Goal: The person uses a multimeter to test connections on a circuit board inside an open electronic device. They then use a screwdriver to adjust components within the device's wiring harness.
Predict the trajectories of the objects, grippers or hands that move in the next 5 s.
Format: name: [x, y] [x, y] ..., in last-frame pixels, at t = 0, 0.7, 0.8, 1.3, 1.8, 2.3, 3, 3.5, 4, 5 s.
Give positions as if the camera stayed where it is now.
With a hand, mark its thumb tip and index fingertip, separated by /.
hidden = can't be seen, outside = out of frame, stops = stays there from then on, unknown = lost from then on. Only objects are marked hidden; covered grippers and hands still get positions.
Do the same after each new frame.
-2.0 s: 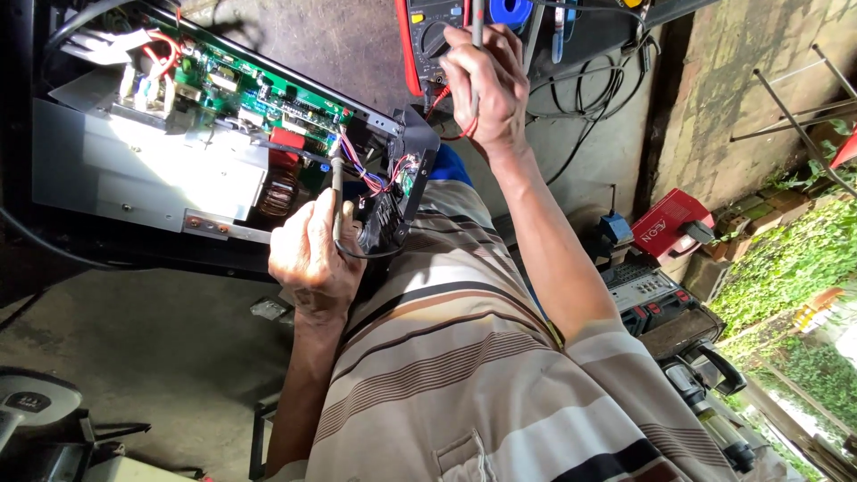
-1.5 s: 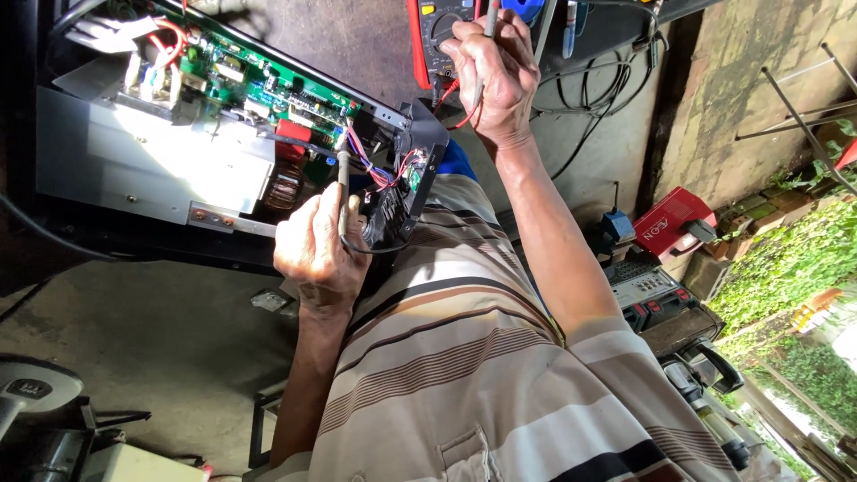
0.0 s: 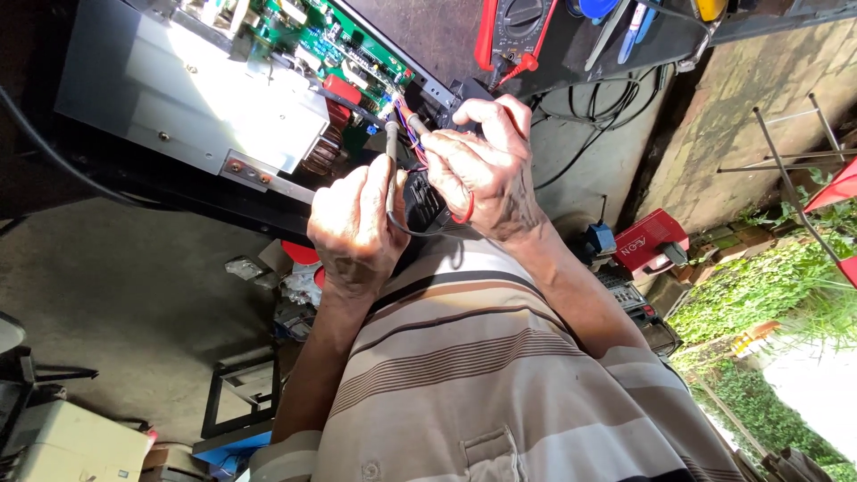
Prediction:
left hand: [406, 171]/[379, 163] [402, 180]/[382, 158] [403, 179]/[383, 157] [404, 180]/[383, 156] [411, 174]/[393, 150] [410, 180]/[390, 153] [409, 181]/[389, 154] [408, 182]/[388, 154] [409, 181]/[389, 152] [398, 174]/[378, 154]
right hand: [430, 143]/[423, 137] [433, 135]/[428, 131] [434, 134]/[427, 132] [430, 134]/[427, 129] [433, 135]/[430, 132] [427, 135]/[433, 131] [433, 138]/[435, 136] [420, 127]/[426, 136] [416, 116]/[418, 133] [417, 134]/[416, 135]

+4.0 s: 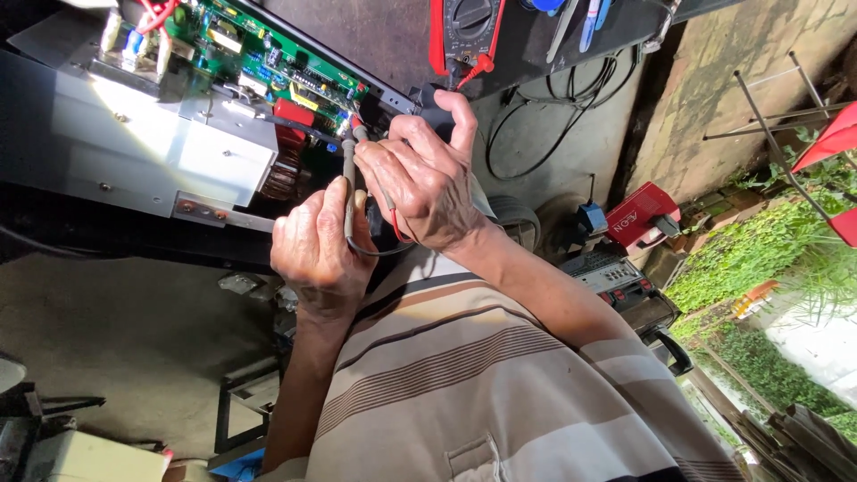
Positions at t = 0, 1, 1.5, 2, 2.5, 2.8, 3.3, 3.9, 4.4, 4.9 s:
right hand: [363, 139]/[369, 154] [369, 154]/[369, 155] [373, 154]/[364, 154] [369, 148]/[368, 147] [361, 139]/[364, 141] [367, 140]/[368, 142] [377, 135]/[372, 145] stops

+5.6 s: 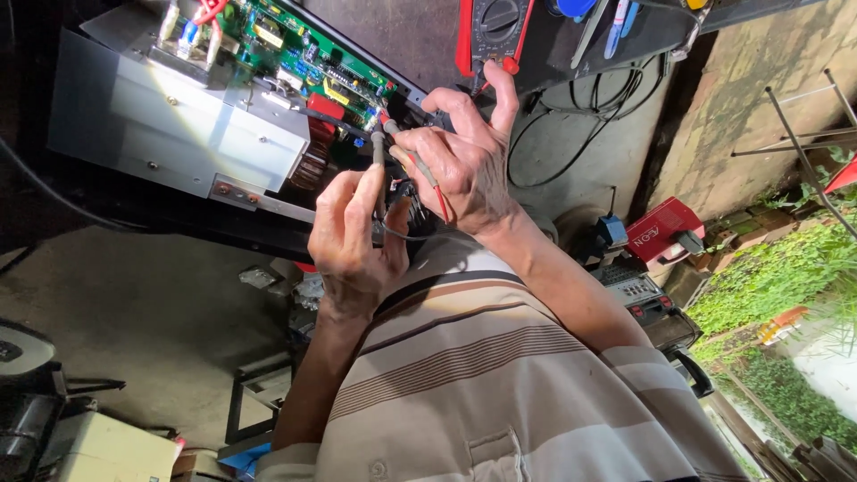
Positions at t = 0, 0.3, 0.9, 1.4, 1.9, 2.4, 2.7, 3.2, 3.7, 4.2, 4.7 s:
red multimeter probe with gray handle: [403, 146] [409, 154] [409, 149] [401, 135] [400, 133] [423, 147] [426, 148] [404, 146] [402, 141] [403, 150] [400, 155]
yellow-green screwdriver: hidden hidden hidden hidden hidden hidden hidden hidden [681, 74] [427, 158] [409, 145]
left hand: [402, 203]/[375, 168] [404, 212]/[370, 177] [413, 240]/[413, 233] [454, 226]/[435, 210] [442, 216]/[426, 197] [451, 199]/[434, 190] [440, 194]/[435, 186] [428, 197]/[427, 184] [429, 199]/[427, 181] [431, 205]/[426, 187] [426, 204]/[424, 189]
right hand: [398, 130]/[407, 139] [398, 130]/[403, 126] [404, 135]/[406, 140] [404, 132]/[403, 137] [399, 128]/[408, 137] [423, 149]/[418, 133] [589, 79]/[596, 60] outside [486, 165]/[511, 167] [425, 183]/[444, 163] [411, 164]/[420, 142]

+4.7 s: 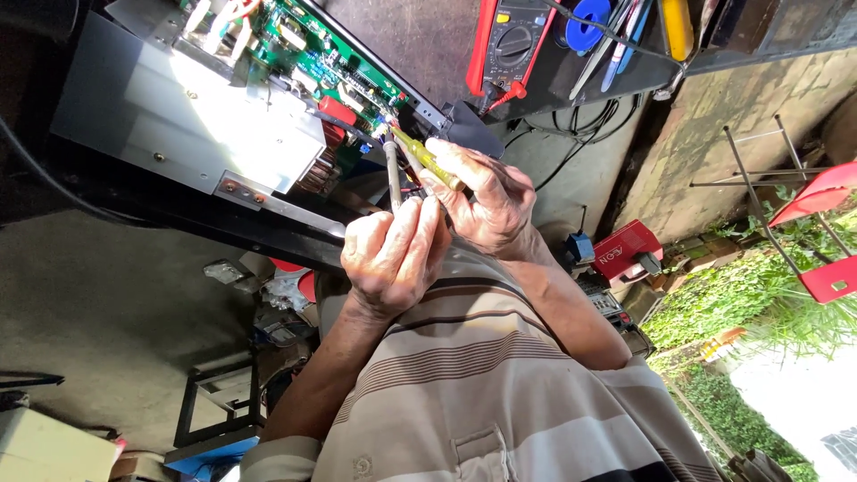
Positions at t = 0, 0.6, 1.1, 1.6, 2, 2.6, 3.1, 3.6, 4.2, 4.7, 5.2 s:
red multimeter probe with gray handle: [415, 166] [418, 170] [417, 169] [416, 168] [416, 168] [402, 127] [404, 129] [404, 129] [401, 130] [396, 131] [406, 183]
yellow-green screwdriver: [426, 158] [423, 158] [423, 157] [423, 156] [422, 157] [405, 143] [404, 145] [406, 147] [402, 147] [397, 150] [391, 155]
right hand: [425, 176]/[438, 156] [424, 171]/[435, 156] [426, 170]/[432, 159] [422, 172]/[432, 160] [427, 170]/[432, 160] [416, 178]/[406, 168] [401, 182]/[412, 175] [404, 172]/[412, 162] [396, 172]/[407, 158] [397, 173]/[412, 165] [402, 173]/[400, 166]

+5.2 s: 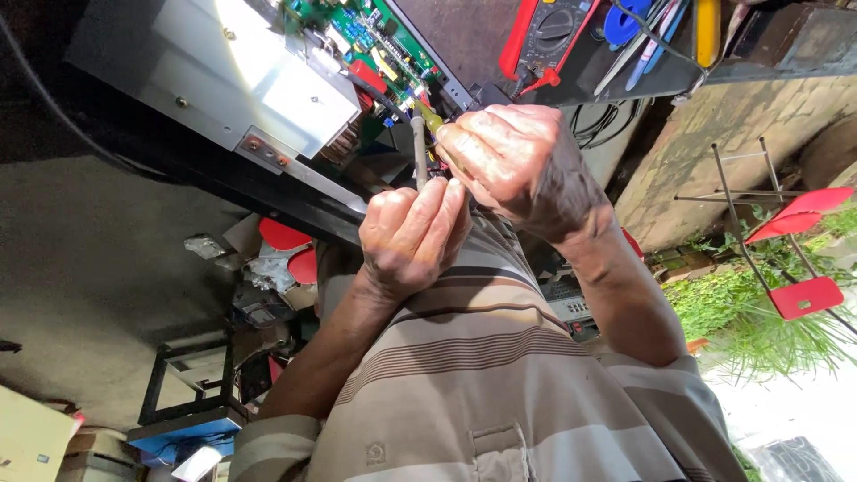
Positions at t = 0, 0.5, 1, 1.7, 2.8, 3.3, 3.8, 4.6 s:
black multimeter probe with gray handle: [419, 149] [421, 147] [421, 151] [425, 155] [419, 153] [420, 151] [421, 158] [424, 167]
red multimeter probe with gray handle: [446, 158] [446, 157] [444, 161] [432, 101] hidden [421, 105] [424, 104] [428, 103]
yellow-green screwdriver: [435, 126] [441, 132] [439, 129] [438, 120] [425, 110] [434, 109] [427, 116] [426, 114]
right hand: [446, 146]/[443, 138] [437, 150]/[444, 134] [422, 128]/[478, 158] [422, 120]/[476, 156] [431, 134]/[424, 115] [431, 126]/[452, 126] [432, 132]/[425, 114] [434, 121]/[445, 140]

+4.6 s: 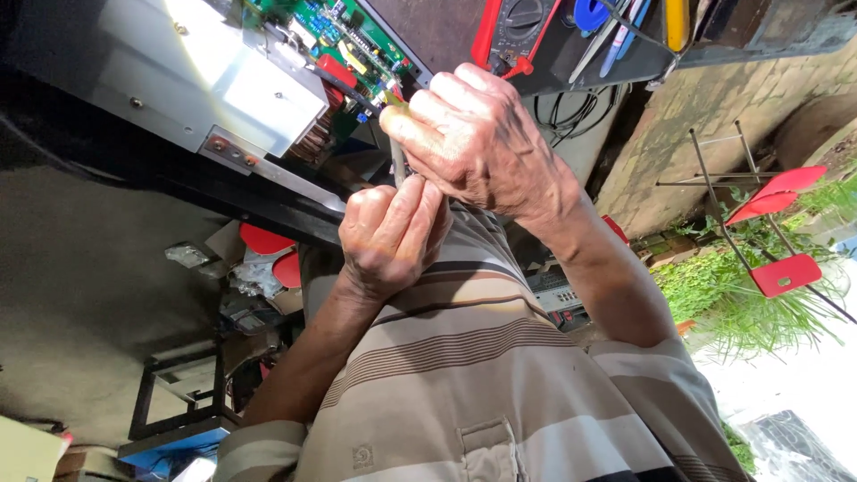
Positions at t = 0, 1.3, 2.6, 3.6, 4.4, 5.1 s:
black multimeter probe with gray handle: [398, 159] [397, 159] [392, 145] [397, 156] [392, 144] [392, 139]
red multimeter probe with gray handle: [398, 94] [394, 94] [405, 134] [396, 94] [412, 132] [409, 118]
yellow-green screwdriver: [395, 104] [393, 106] [395, 103] [395, 106] [493, 142] hidden
right hand: [404, 111]/[417, 131] [393, 117]/[406, 126] [402, 128]/[409, 111] [411, 126]/[403, 118] [470, 138]/[483, 142] [431, 172]/[417, 148]

